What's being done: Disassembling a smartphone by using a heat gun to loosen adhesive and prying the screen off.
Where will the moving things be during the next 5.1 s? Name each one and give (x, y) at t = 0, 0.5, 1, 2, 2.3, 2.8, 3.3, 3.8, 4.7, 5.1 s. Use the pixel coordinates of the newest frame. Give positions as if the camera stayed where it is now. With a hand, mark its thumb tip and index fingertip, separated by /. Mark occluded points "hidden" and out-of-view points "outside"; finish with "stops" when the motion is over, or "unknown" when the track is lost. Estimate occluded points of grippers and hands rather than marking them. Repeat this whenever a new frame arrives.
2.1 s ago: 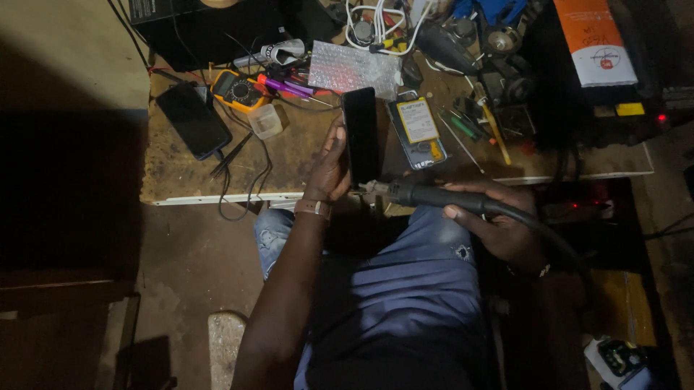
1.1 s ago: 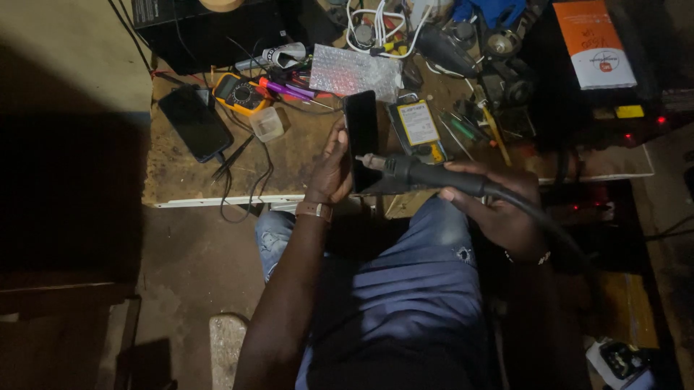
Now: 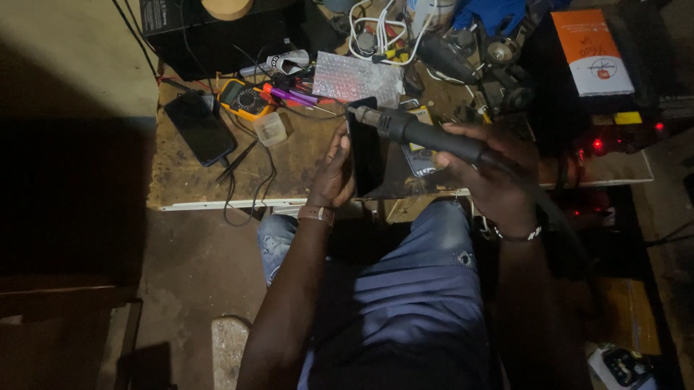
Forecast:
black heat gun with hose: (422, 133) (431, 127) (437, 122) (443, 161) (443, 183) (440, 195) (428, 202) (427, 183) (427, 199) (429, 196)
right hand: (439, 154)/(447, 132) (443, 146)/(455, 125) (451, 140)/(464, 116) (458, 177)/(464, 159) (460, 194)/(463, 174) (459, 206)/(463, 186) (446, 214)/(447, 193) (446, 201)/(450, 180) (440, 212)/(443, 192) (445, 208)/(449, 188)

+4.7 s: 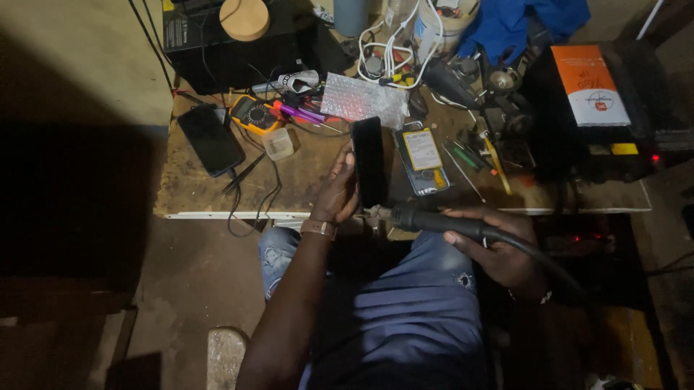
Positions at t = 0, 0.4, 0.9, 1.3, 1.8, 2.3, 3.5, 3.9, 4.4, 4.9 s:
black heat gun with hose: (432, 221) (434, 218) (433, 219) (430, 221) (429, 203) (427, 171) (432, 145) (438, 141) (445, 140) (444, 161)
right hand: (445, 234)/(447, 215) (449, 230)/(453, 211) (448, 231)/(451, 213) (446, 235)/(449, 216) (448, 221)/(453, 201) (443, 189)/(453, 164) (442, 162)/(454, 137) (448, 157)/(461, 133) (453, 153)/(466, 130) (457, 174)/(464, 156)

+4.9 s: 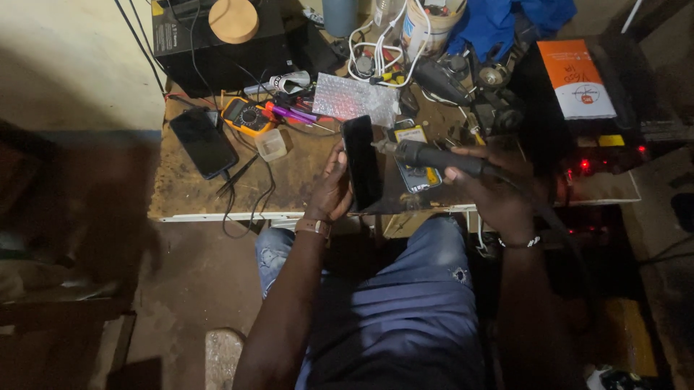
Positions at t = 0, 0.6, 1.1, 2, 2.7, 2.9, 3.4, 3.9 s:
black heat gun with hose: (435, 158) (437, 182) (436, 196) (430, 210) (424, 215) (423, 215) (422, 192) (415, 151)
right hand: (448, 170)/(454, 152) (452, 194)/(458, 179) (455, 212)/(457, 195) (448, 220)/(449, 201) (440, 225)/(441, 206) (440, 227)/(441, 207) (439, 206)/(442, 185) (429, 165)/(436, 145)

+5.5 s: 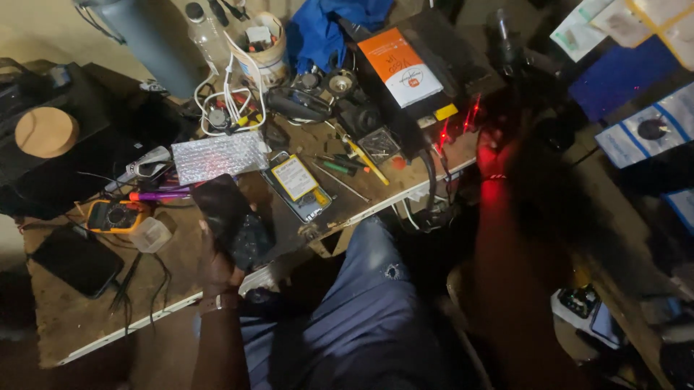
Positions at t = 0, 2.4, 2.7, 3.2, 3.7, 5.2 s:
black smartphone without cable: (231, 222) (233, 212) (227, 224) (256, 292) (278, 345) (291, 354)
thin metal pry blade: hidden hidden hidden (325, 236) (295, 284) (311, 291)
left hand: (204, 216)/(231, 200) (198, 212)/(236, 199) (198, 219)/(229, 205) (215, 286)/(269, 259) (230, 343)/(308, 307) (241, 355)/(327, 312)
right hand: (518, 121)/(516, 112) (531, 238)/(544, 237) (433, 232)/(428, 215) (319, 249)/(323, 227) (306, 284)/(301, 284) (308, 302)/(301, 289)

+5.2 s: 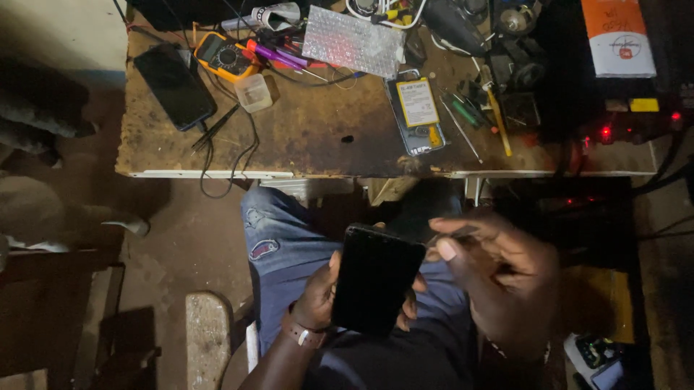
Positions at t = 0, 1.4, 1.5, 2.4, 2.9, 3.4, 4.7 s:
black smartphone without cable: (375, 281) (369, 277) (369, 277) (375, 267) (372, 262) (365, 256) (370, 268)
thin metal pry blade: (449, 236) (440, 241) (442, 244) (436, 230) (436, 222) (436, 216) (431, 223)
left hand: (334, 258)/(419, 259) (333, 245)/(408, 269) (333, 245)/(408, 268) (345, 279)/(344, 248) (341, 269)/(368, 218) (339, 274)/(333, 243) (334, 245)/(407, 241)
right hand: (443, 247)/(436, 229) (432, 245)/(420, 231) (434, 247)/(420, 235) (428, 230)/(423, 225) (415, 221)/(409, 221) (415, 217)/(413, 236) (428, 222)/(423, 230)

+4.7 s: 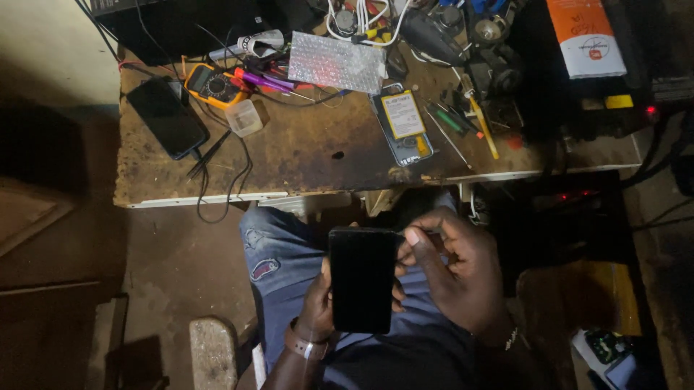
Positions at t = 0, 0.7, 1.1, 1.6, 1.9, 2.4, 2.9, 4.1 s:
black smartphone without cable: (362, 281) (359, 282) (364, 288) (359, 259) (367, 207) (339, 150) (322, 154) (342, 152)
thin metal pry blade: (413, 233) (414, 236) (419, 236) (417, 212) (420, 181) (382, 153) (366, 146) (418, 181)
left hand: (326, 261)/(396, 252) (323, 263)/(393, 259) (332, 260)/(373, 236) (327, 232)/(370, 238) (349, 176)/(362, 173) (319, 119)/(331, 106) (348, 146)/(332, 127) (361, 148)/(343, 139)
right hand: (410, 232)/(407, 239) (403, 238)/(405, 249) (404, 242)/(415, 259) (406, 215)/(403, 227) (410, 180)/(407, 191) (369, 137)/(367, 150) (351, 133)/(355, 146) (413, 172)/(404, 178)

